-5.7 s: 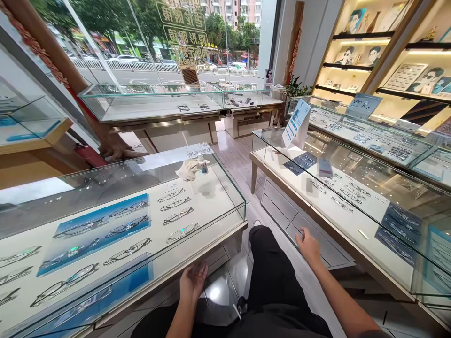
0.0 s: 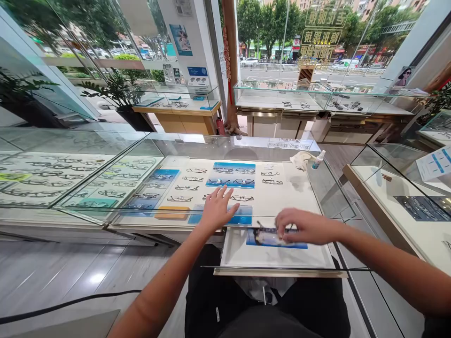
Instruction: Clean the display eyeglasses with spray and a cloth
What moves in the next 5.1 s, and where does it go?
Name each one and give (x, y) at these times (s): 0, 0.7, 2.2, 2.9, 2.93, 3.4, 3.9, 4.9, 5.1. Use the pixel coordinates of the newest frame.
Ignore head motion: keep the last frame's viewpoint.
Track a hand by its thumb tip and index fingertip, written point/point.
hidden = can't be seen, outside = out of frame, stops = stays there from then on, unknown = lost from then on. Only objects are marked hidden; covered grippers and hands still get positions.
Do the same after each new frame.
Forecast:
light thin-framed eyeglasses: (272, 239) (272, 196) (277, 203) stops
dark thin-framed eyeglasses: (271, 232) (273, 188) (276, 186) stops
left hand: (237, 202)/(232, 189) (228, 188)/(223, 179) (232, 171)/(222, 163) stops
right hand: (281, 238)/(281, 241) (278, 196)/(279, 198) (268, 190)/(268, 185) (272, 177)/(270, 179) (271, 177)/(270, 179) (266, 184)/(267, 181) unknown

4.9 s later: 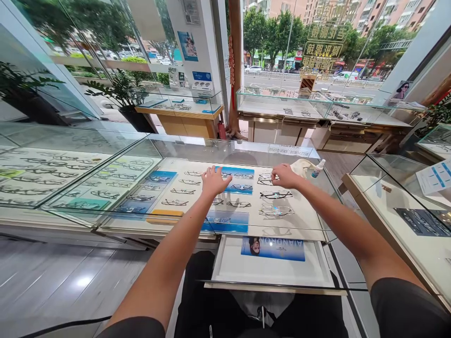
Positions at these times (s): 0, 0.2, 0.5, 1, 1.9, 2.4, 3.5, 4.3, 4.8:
light thin-framed eyeglasses: (276, 212) (276, 212) (276, 212) (276, 212) (276, 212) (276, 212) (269, 195) stops
thin eyeglasses with tagged lens: (225, 221) (225, 221) (225, 221) (225, 221) (225, 221) (225, 221) (225, 221) (225, 221) (212, 223)
left hand: (231, 175)/(222, 168) (231, 175)/(222, 168) (231, 175)/(222, 168) (231, 176)/(222, 168) (193, 185)/(183, 177) stops
right hand: (275, 181)/(275, 183) (274, 184)/(274, 185) (272, 183)/(273, 185) (275, 174)/(276, 178) (225, 227)/(226, 228) (264, 222)/(266, 224) (272, 192)/(272, 194) (225, 242)/(223, 246) (216, 231)/(215, 231)

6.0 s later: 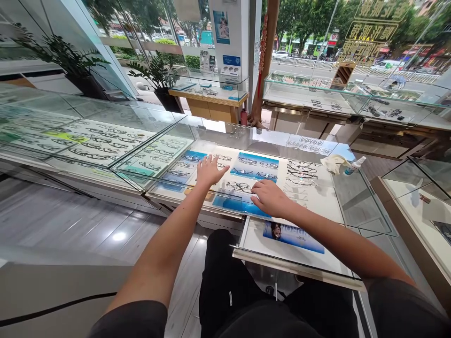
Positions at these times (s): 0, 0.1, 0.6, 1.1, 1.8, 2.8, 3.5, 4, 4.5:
dark wire-framed eyeglasses: (266, 176) (266, 176) (266, 176) (266, 176) (265, 174) (260, 186) (282, 235) (263, 171) (262, 169)
black-framed eyeglasses: (263, 190) (263, 190) (263, 190) (263, 190) (263, 190) (259, 189) (285, 242) (262, 174) (260, 173)
right hand: (250, 198)/(252, 197) (249, 199)/(250, 197) (264, 191)/(261, 187) (268, 228)/(265, 229) (267, 178)/(265, 178) (260, 191)/(262, 190) (292, 239)/(293, 242) (275, 172)/(275, 178) (269, 172)/(269, 177)

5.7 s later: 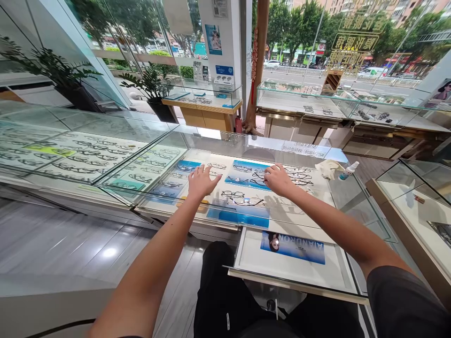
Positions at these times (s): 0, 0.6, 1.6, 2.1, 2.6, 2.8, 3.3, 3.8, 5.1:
slim wire-framed eyeglasses: (263, 170) (263, 170) (263, 170) (267, 187) (272, 207) (274, 217) (279, 244) (264, 168) (265, 170)
right hand: (265, 180)/(266, 183) (262, 234)/(264, 239) unknown

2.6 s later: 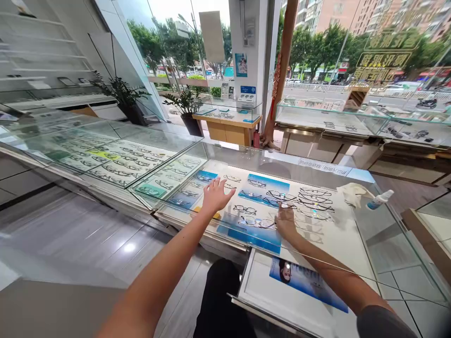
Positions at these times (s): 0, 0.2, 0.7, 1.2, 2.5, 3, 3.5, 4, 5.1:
white drawer with blue poster: (300, 293) (300, 293) (300, 293) (300, 293) (300, 293) (308, 298) (299, 284) (298, 280) (311, 278)
white drawer with dark case: hidden hidden hidden hidden hidden (199, 234) (200, 234) (196, 238) (188, 254)
slim wire-framed eyeglasses: (285, 231) (287, 241) (292, 283) (280, 187) stops
left hand: (233, 189)/(226, 181) (233, 189)/(226, 181) (234, 189)/(226, 181) (234, 189)/(226, 181) (234, 189)/(228, 182) (204, 254)/(203, 251) (226, 236)/(228, 238) (225, 244)/(227, 245) (207, 247)/(210, 245)

